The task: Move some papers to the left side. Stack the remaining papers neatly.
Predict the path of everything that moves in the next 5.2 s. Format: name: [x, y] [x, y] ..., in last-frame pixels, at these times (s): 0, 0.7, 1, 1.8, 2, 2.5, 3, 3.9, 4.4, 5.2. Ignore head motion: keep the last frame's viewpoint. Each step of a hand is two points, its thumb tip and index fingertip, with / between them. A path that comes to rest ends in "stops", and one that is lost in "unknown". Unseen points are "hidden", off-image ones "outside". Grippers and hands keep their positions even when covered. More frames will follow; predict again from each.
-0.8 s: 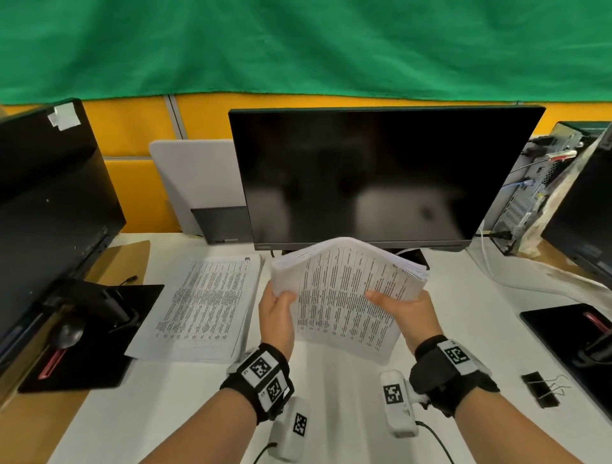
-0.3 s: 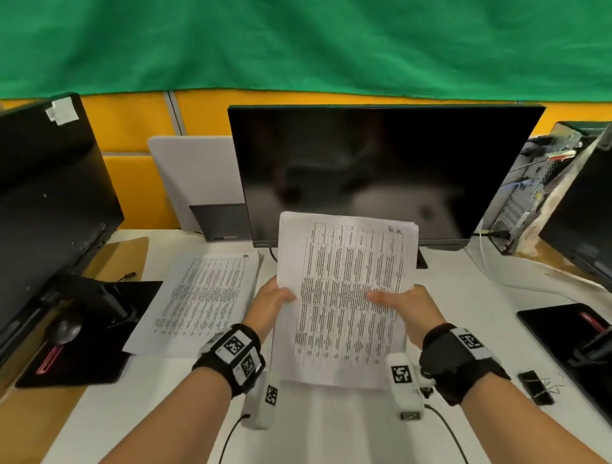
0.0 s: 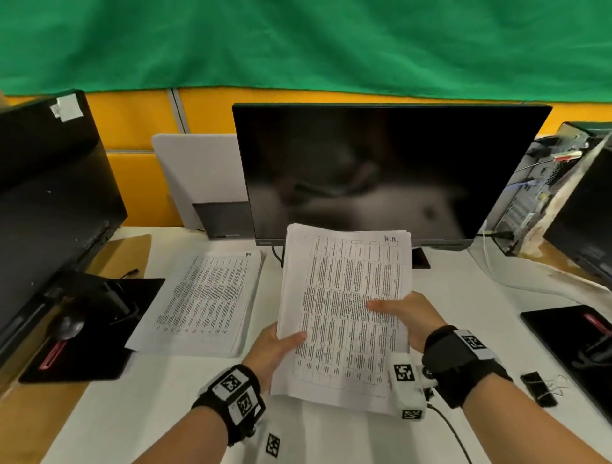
stack of printed papers: [344, 314] [348, 303] [344, 303] [364, 306] [370, 317] [388, 363] [374, 371] [366, 374] [368, 381] [369, 383]
stack of printed papers: [203, 299] [203, 299] [209, 297] [228, 299] [245, 330] [314, 367] [317, 372] hidden hidden hidden
left hand: [310, 333]/[304, 324] [217, 285]/[209, 286] [181, 294]/[154, 292] [201, 322]/[183, 317] [220, 351]/[210, 347] [323, 393]/[311, 384] [306, 341]/[298, 348] [328, 353]/[313, 350] [341, 362]/[320, 356] [337, 331]/[324, 329]
right hand: [368, 303]/[370, 287] [369, 328]/[365, 310] [362, 329]/[361, 312] [380, 337]/[381, 320] [389, 342]/[388, 327] [412, 375]/[411, 375] [404, 395]/[401, 374] [409, 376]/[418, 369] [408, 383]/[402, 374] [556, 383]/[563, 387]

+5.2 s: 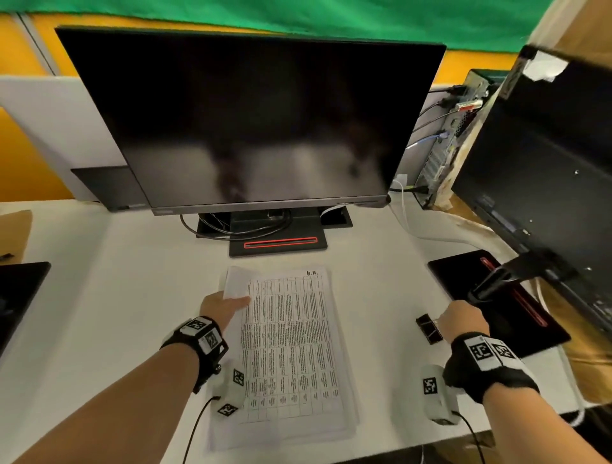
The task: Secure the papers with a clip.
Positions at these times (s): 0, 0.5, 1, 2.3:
black binder clip: [429, 329] [306, 280] [301, 299] [276, 263]
right hand: [446, 322]/[452, 324] [312, 272]/[321, 271] [298, 294]/[306, 293] [274, 254]/[270, 249]

